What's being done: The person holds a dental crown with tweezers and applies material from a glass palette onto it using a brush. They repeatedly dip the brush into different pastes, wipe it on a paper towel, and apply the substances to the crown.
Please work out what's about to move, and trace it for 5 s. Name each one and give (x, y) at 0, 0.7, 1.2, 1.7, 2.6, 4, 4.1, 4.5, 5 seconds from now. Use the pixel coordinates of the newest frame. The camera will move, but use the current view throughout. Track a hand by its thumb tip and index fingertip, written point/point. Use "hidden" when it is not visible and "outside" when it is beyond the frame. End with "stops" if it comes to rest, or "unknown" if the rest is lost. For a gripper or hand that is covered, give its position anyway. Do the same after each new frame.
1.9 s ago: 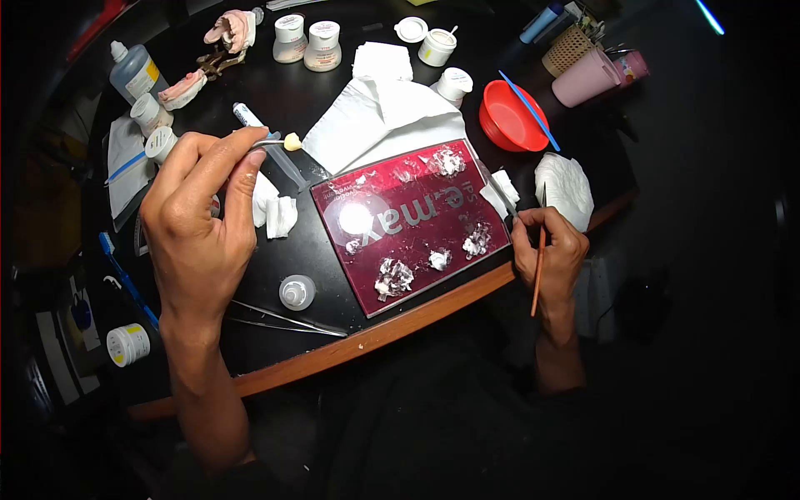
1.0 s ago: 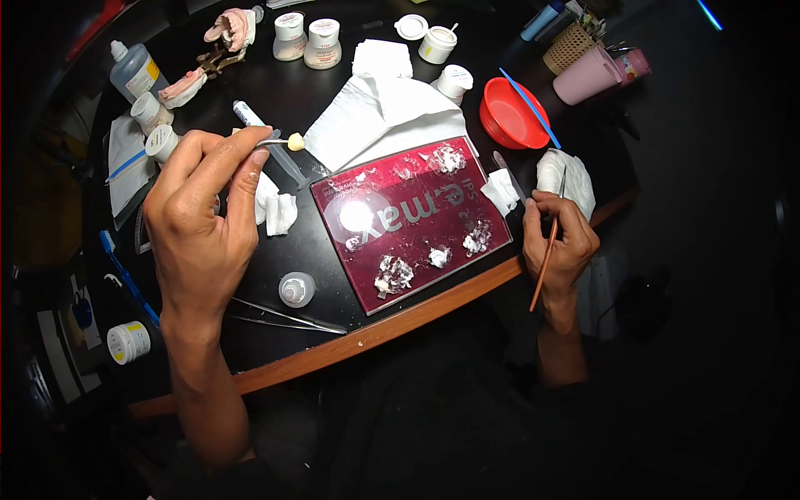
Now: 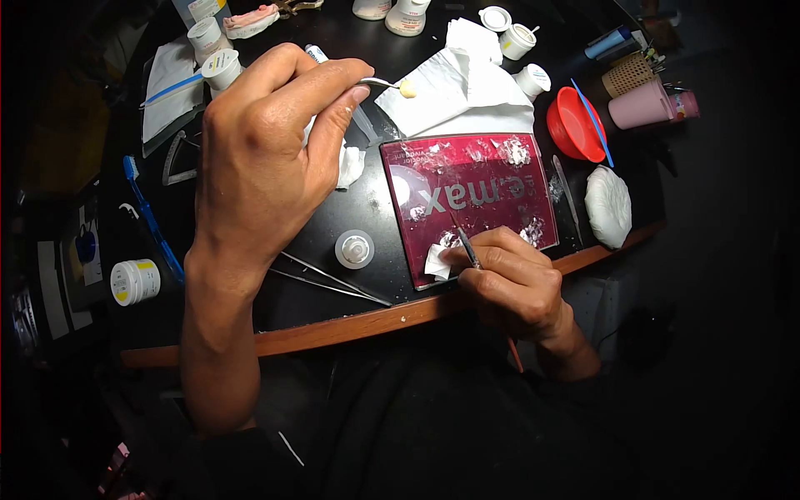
ivory dental crown: (408, 89) (408, 95) (414, 101) (414, 102) (428, 101) (426, 82) stops
curved metal tweezers: (376, 81) (378, 87) (384, 93) (385, 94) (402, 94) (396, 95) stops
wooden-handled brush: (485, 281) (537, 247) (502, 303) (517, 312) (536, 305) (578, 263) (579, 261) (573, 257) (571, 257)
small folded white tissue: (439, 260) (474, 199) stops
left hand: (354, 90)/(370, 66) (355, 97)/(374, 72) (357, 102)/(379, 77) (359, 102)/(380, 80) (370, 101)/(392, 73) (395, 120)/(408, 92) (398, 120)/(410, 92) (395, 121)/(407, 93) (393, 126)/(406, 92)
right hand: (460, 284)/(467, 272) (505, 221)/(505, 202) (477, 292)/(472, 274) (481, 295)/(487, 290) (498, 288)/(501, 278) (491, 169)/(580, 183) (490, 167)/(577, 180) (489, 164)/(559, 178) (488, 169)/(560, 188)

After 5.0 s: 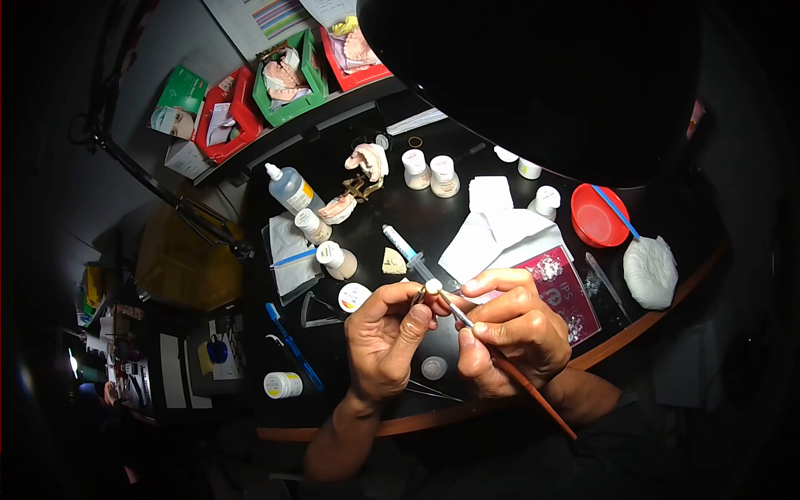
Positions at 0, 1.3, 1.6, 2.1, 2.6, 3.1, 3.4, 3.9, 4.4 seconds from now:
ivory dental crown: (434, 286) (407, 257) (405, 257) (412, 262) (416, 283) (424, 285) stops
curved metal tweezers: (419, 297) (396, 273) (394, 273) (400, 276) (406, 293) (413, 294) stops
wooden-handled brush: (504, 362) (553, 406) (548, 406) (545, 405) (498, 374) (487, 369) (486, 369) (493, 365) (494, 364)
left hand: (421, 313)/(426, 292) (394, 292)/(401, 259) (389, 292)/(398, 261) (401, 289)/(407, 261) (404, 302)/(424, 287) (411, 303)/(426, 287) unknown
right hand: (458, 330)/(481, 335) (522, 386)/(530, 387) (518, 385)/(526, 386) (518, 385)/(525, 385) (452, 340)/(465, 334) (451, 329)/(456, 333) (451, 331)/(455, 332) (465, 335)/(464, 327) (461, 333)/(462, 325)

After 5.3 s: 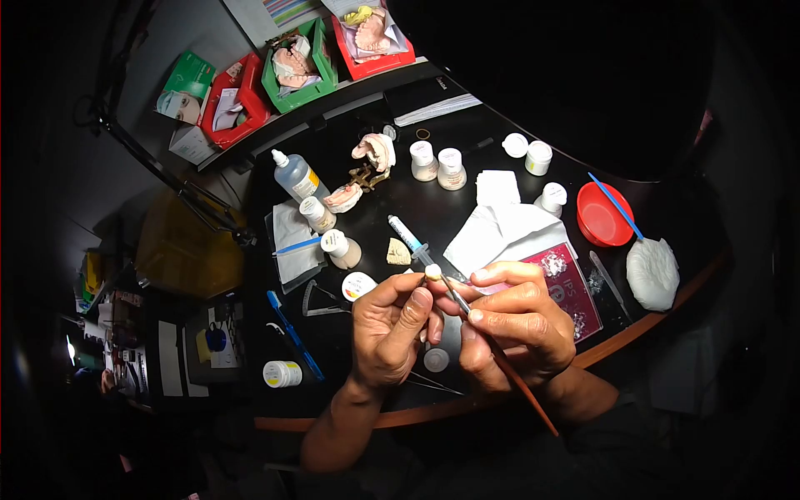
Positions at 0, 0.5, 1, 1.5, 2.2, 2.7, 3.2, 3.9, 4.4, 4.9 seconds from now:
ivory dental crown: (432, 271) (432, 270) (434, 273) (440, 293) (438, 288) (439, 270) (439, 269) (453, 277) (465, 286) (466, 286)
curved metal tweezers: (422, 282) (422, 282) (423, 284) (426, 298) (424, 295) (423, 278) (425, 277) (440, 282) (453, 292) (454, 293)
wooden-handled brush: (499, 354) (495, 355) (498, 355) (523, 354) (527, 351) (554, 388) (550, 397) (557, 343) (553, 325) (542, 329)
small folded white tissue: (521, 314) (521, 314) (521, 314) (521, 314) (521, 314) (521, 314) (521, 314) (515, 304) (502, 279) (486, 285)
left hand: (416, 292)/(435, 275) (415, 292)/(434, 274) (420, 295)/(434, 273) (426, 307)/(439, 293) (423, 304)/(441, 286) (410, 294)/(432, 268) (410, 297)/(431, 267) (433, 290)/(449, 277) (452, 303)/(460, 287) (454, 306)/(462, 290)
right hand: (465, 320)/(472, 315) (464, 319)/(467, 318) (466, 320)/(470, 316) (486, 328)/(491, 324) (489, 332)/(497, 324) (530, 368)/(531, 367) (528, 373)/(530, 372) (526, 318)/(528, 311) (498, 290)/(516, 285) (490, 291)/(507, 284)

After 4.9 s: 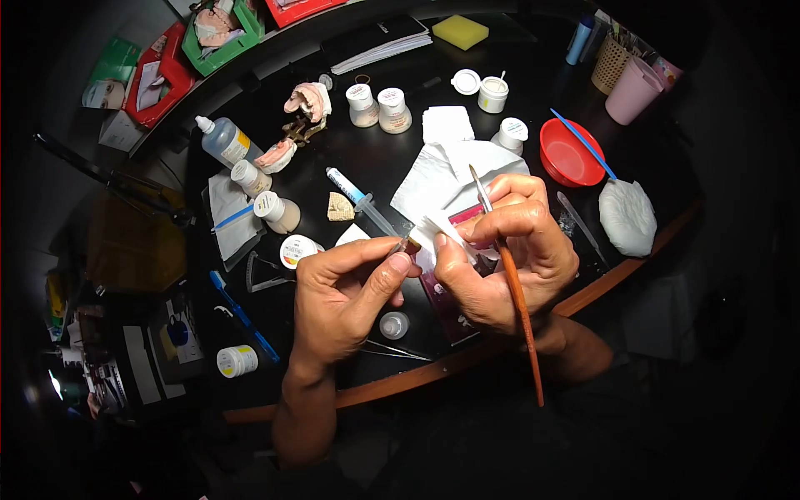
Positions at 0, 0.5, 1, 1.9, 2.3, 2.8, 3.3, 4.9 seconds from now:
ivory dental crown: (415, 236) (415, 235) (416, 234) (400, 224) (400, 224) (401, 223) (384, 222) (389, 224)
curved metal tweezers: (401, 246) (400, 243) (401, 245) (388, 233) (389, 233) (390, 232) (373, 232) (377, 233)
wooden-handled brush: (515, 282) (522, 277) (510, 283) (527, 287) (518, 312) (576, 288) (611, 303) (598, 320)
small folded white tissue: (440, 234) (453, 227) (447, 232) (466, 239) (470, 272) (496, 261) stops
left hand: (403, 262)/(412, 242) (398, 256)/(409, 237) (405, 259)/(411, 239) (381, 241)/(406, 245) unknown
right hand: (446, 240)/(466, 230) (457, 239)/(481, 235) (457, 239)/(477, 239) (476, 252)/(486, 247) (475, 288)/(486, 277) (562, 264)/(554, 238) (581, 283)/(586, 280) (570, 305)/(574, 302)

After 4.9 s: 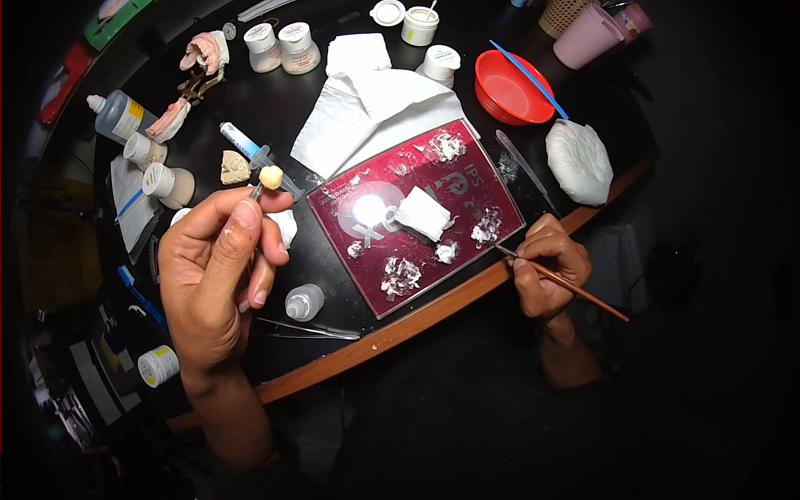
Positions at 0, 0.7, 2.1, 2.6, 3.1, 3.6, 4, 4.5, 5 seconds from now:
ivory dental crown: (270, 177) (274, 179) (250, 182) (215, 207) (237, 202) (233, 203) (238, 202) (227, 195) (228, 189)
curved metal tweezers: (255, 192) (258, 195) (235, 202) (203, 232) (223, 228) (221, 228) (224, 227) (215, 222) (216, 216)
wooden-handled brush: (556, 279) (531, 298) (499, 310) (403, 340) (394, 336) (391, 336) (392, 348) (376, 342) (367, 337)
left hand: (239, 200)/(281, 194) (239, 201)/(283, 194) (215, 220)/(270, 196) (189, 253)/(240, 207) (214, 264)/(241, 212) (210, 260)/(242, 220) (216, 262)/(235, 208) (191, 239)/(257, 228) (192, 234)/(256, 227)
right hand: (519, 261)/(525, 258) (486, 278)/(493, 277) (433, 287)/(430, 263) (279, 273)/(278, 262) (281, 276)/(300, 285) (286, 277)/(296, 289) (303, 292)/(302, 295) (282, 281)/(304, 283) (286, 266)/(295, 282)

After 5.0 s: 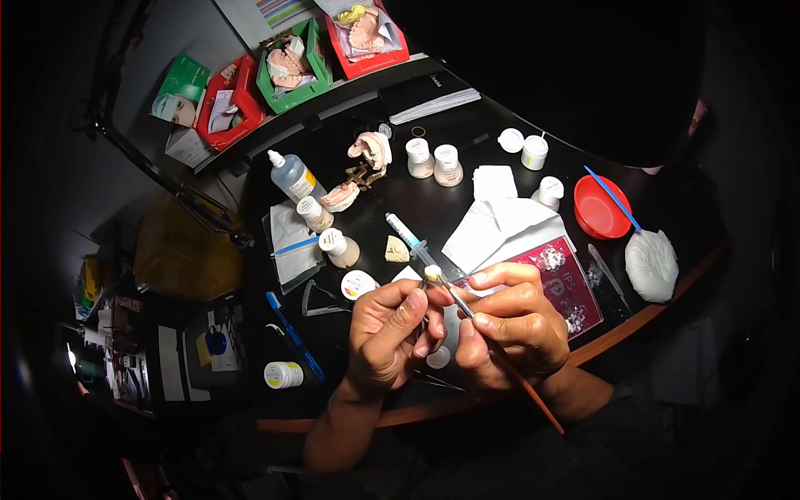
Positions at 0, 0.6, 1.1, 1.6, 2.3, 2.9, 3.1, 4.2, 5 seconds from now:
wooden-handled brush: (500, 354) (502, 355) (512, 352) (513, 352) (518, 349) (520, 348) (515, 346) (499, 345) (499, 348)
left hand: (407, 291)/(443, 296) (415, 296)/(448, 300) (416, 301)/(446, 300) (418, 301)/(445, 302) (417, 304)/(442, 302) (420, 302)/(445, 304) (411, 293)/(444, 303) stops
right hand: (464, 318)/(480, 321) (462, 323)/(483, 326) (470, 327)/(491, 328) (471, 324)/(493, 325) (478, 324)/(496, 323) (478, 326)/(496, 324) (473, 324)/(492, 322) (457, 319)/(477, 316) (461, 319)/(479, 319)

